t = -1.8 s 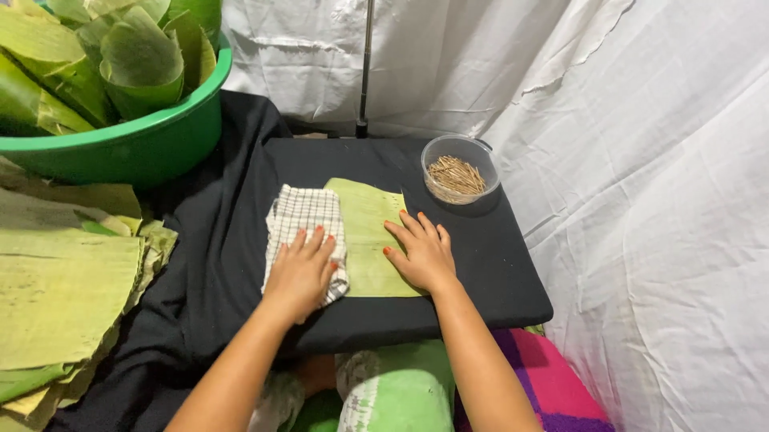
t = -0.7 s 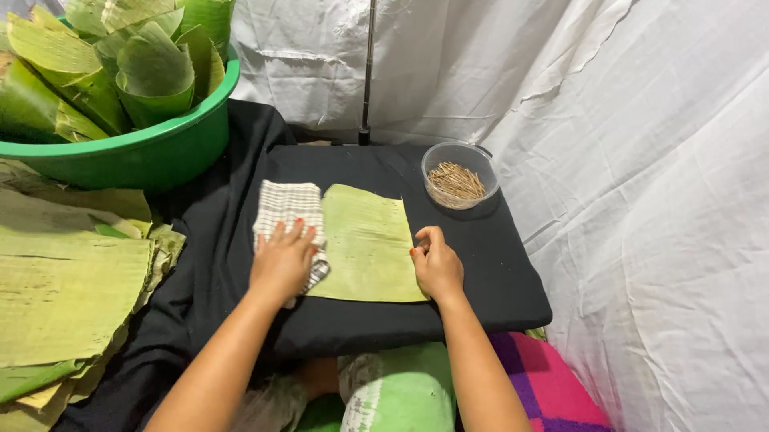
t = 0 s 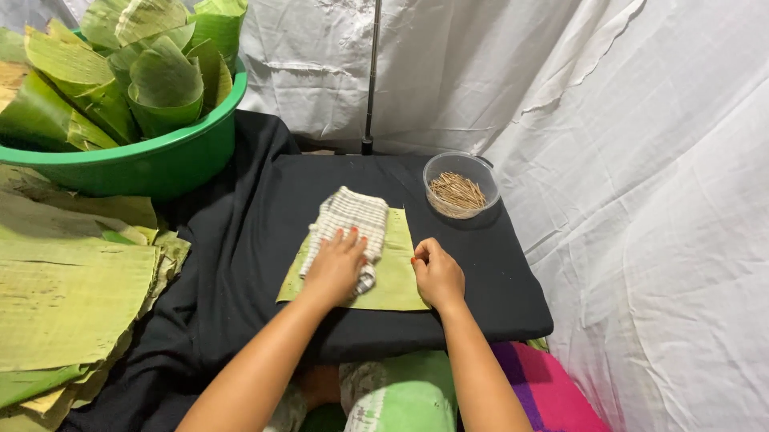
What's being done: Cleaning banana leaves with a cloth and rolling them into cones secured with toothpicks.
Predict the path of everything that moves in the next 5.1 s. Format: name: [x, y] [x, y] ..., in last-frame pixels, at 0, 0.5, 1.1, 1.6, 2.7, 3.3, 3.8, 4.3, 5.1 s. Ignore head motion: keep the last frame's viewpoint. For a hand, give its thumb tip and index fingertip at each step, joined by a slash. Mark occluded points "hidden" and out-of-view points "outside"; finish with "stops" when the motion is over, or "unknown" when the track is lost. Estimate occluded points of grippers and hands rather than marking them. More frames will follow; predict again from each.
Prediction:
white checkered cloth: [346, 238] [306, 240] [295, 251] [350, 226] [247, 224] [225, 245] stops
banana leaf piece: [382, 266] [382, 266] [382, 266] [382, 266] [382, 266] [382, 266] [382, 266] [321, 243] [344, 247]
left hand: [364, 259]/[366, 241] [315, 250]/[313, 241] [324, 272]/[320, 252] [369, 235]/[371, 225] [224, 216]/[225, 207] [242, 288]/[250, 268] [281, 285]/[291, 284] [278, 280]/[288, 275] [291, 209]/[294, 210]
right hand: [417, 263]/[418, 259] [418, 264]/[418, 261] [414, 262]/[421, 257] [414, 263]/[420, 260] [411, 264]/[417, 264] [413, 265]/[413, 263] [425, 277]/[417, 260] [425, 296]/[417, 289] [418, 205]/[419, 200]

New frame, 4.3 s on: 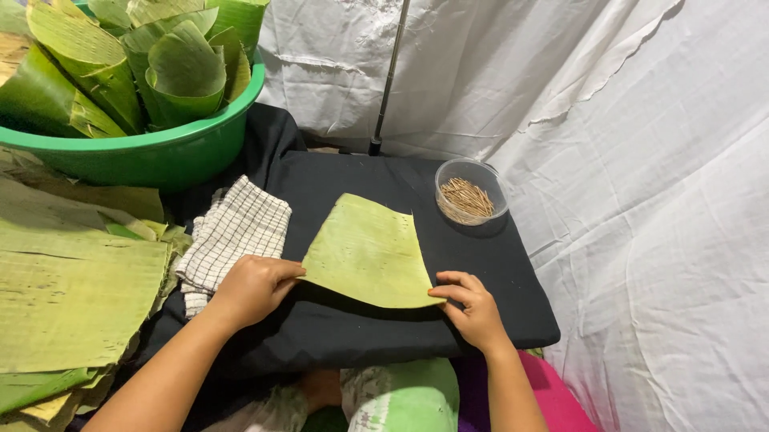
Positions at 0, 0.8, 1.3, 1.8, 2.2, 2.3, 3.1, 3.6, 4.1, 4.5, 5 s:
white checkered cloth: [234, 239] [234, 239] [234, 239] [234, 239] [234, 239] [234, 239] [246, 229] [327, 254] [299, 229] [335, 237] [310, 220]
banana leaf piece: [370, 254] [371, 255] [372, 248] [372, 242] [372, 248] [387, 251] stops
left hand: [290, 279]/[301, 274] [303, 205]/[306, 206] [308, 204]/[309, 204] [309, 206]/[307, 206] [308, 208]/[306, 199] [305, 208]/[304, 195] [256, 262]/[253, 263] [370, 312]/[354, 269] [329, 273]/[325, 244] [355, 271]/[363, 254] [341, 258]/[342, 233]
right hand: [438, 301]/[430, 294] [432, 208]/[432, 203] [427, 217]/[430, 210] [421, 224]/[418, 213] [417, 268]/[416, 253] stops

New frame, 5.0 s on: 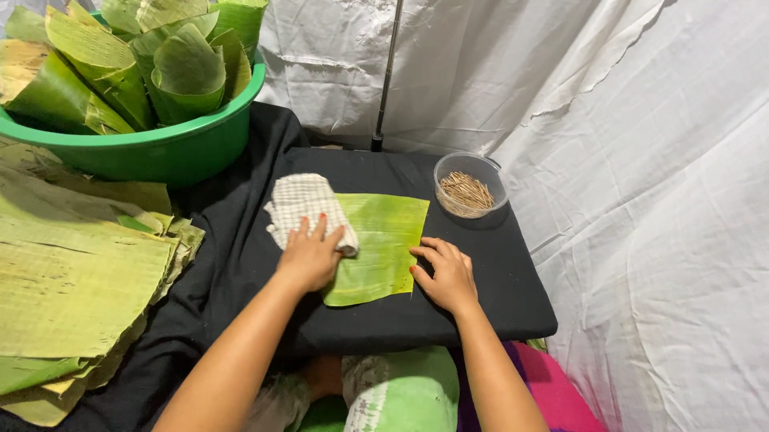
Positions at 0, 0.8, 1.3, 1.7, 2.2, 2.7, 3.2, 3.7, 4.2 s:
white checkered cloth: [309, 217] [343, 221] [309, 201] [352, 259] [308, 231] [330, 210] [312, 205] [324, 252] [368, 260]
left hand: [338, 254]/[340, 230] [386, 244]/[377, 219] [326, 197]/[325, 193] [387, 289]/[384, 258] [325, 226]/[324, 217] [360, 223]/[353, 204] [315, 194]/[315, 183] [351, 271]/[350, 250] [390, 268]/[387, 225]

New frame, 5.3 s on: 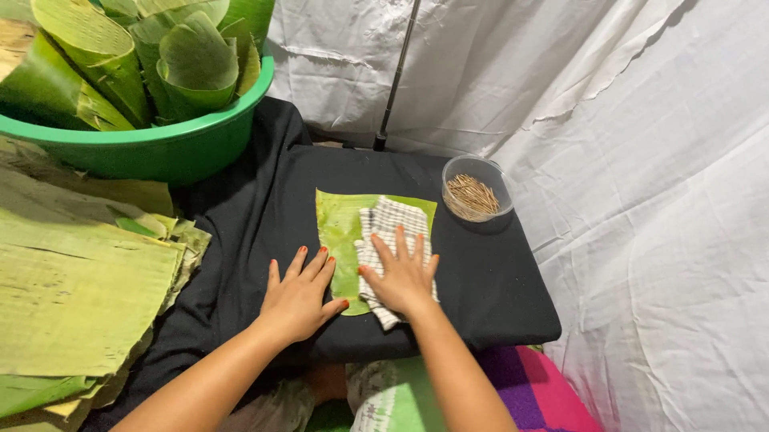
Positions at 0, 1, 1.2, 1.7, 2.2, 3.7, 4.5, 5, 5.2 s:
white checkered cloth: [396, 254] [374, 235] [387, 229] [353, 255] [396, 219] [355, 253] [362, 272] [433, 283] [495, 277]
right hand: [362, 268]/[375, 241] [353, 248]/[357, 221] [373, 237]/[377, 213] [361, 250]/[361, 235] [383, 223]/[387, 203] [342, 267]/[334, 243] [350, 290]/[345, 258] [438, 283]/[430, 269] [500, 276]/[493, 260]

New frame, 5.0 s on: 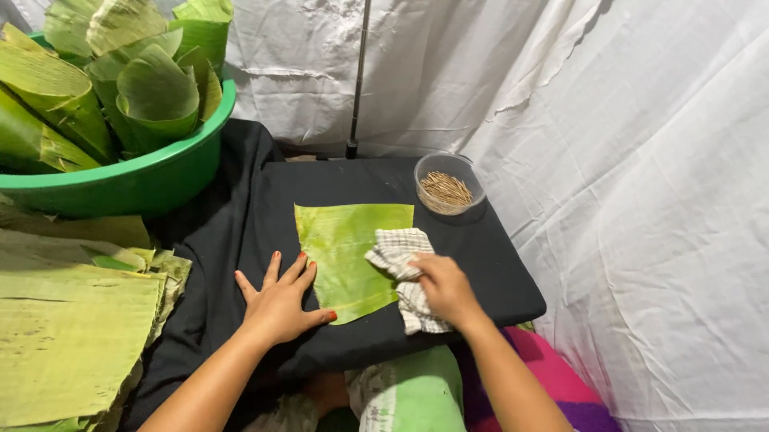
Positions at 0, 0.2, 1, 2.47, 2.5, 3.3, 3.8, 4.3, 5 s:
white checkered cloth: [410, 276] [467, 262] [482, 263] stops
banana leaf piece: [351, 257] [351, 257] [351, 257] [365, 244] [364, 244] [358, 254] stops
left hand: [333, 313]/[311, 267] [333, 318]/[326, 279] [337, 312]/[334, 313] [306, 276]/[309, 278] [307, 275]/[309, 279] [291, 283]/[290, 265] [288, 287]/[288, 266] [309, 267]/[298, 244] [318, 243]/[323, 226]
right hand: [422, 277]/[412, 265] [480, 263]/[471, 249] [445, 292]/[442, 268] [431, 202]/[427, 193] [427, 197]/[422, 188] [396, 219]/[393, 215] stops

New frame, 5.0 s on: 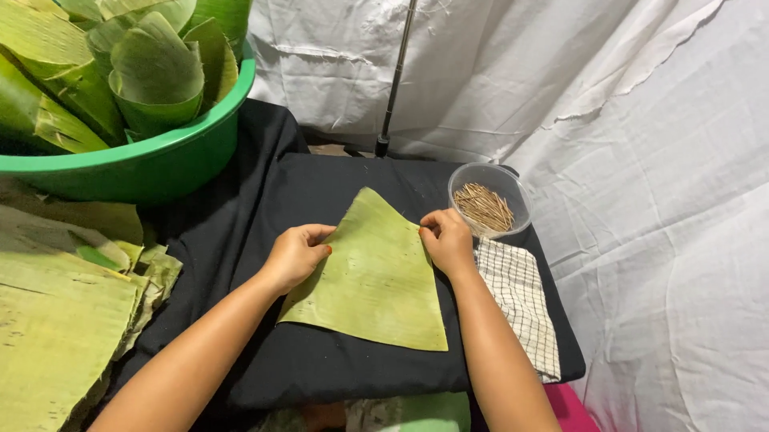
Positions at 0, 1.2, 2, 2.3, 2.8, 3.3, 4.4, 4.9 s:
banana leaf piece: [373, 276] [374, 264] [371, 250] [375, 255] [372, 273] [380, 270] [366, 245] [362, 257]
left hand: [329, 253]/[338, 234] [307, 263]/[292, 213] [327, 255]/[327, 216] [327, 263]/[348, 228] [323, 265]/[357, 239] [357, 291]/[370, 257] [296, 258]/[303, 260] [287, 268]/[295, 279]
right hand: [424, 232]/[423, 226] [427, 225]/[423, 220] [431, 234]/[422, 222] [434, 238]/[420, 228] [430, 226]/[405, 225] [417, 228]/[391, 245] [397, 318]/[378, 247] [389, 269]/[393, 271]

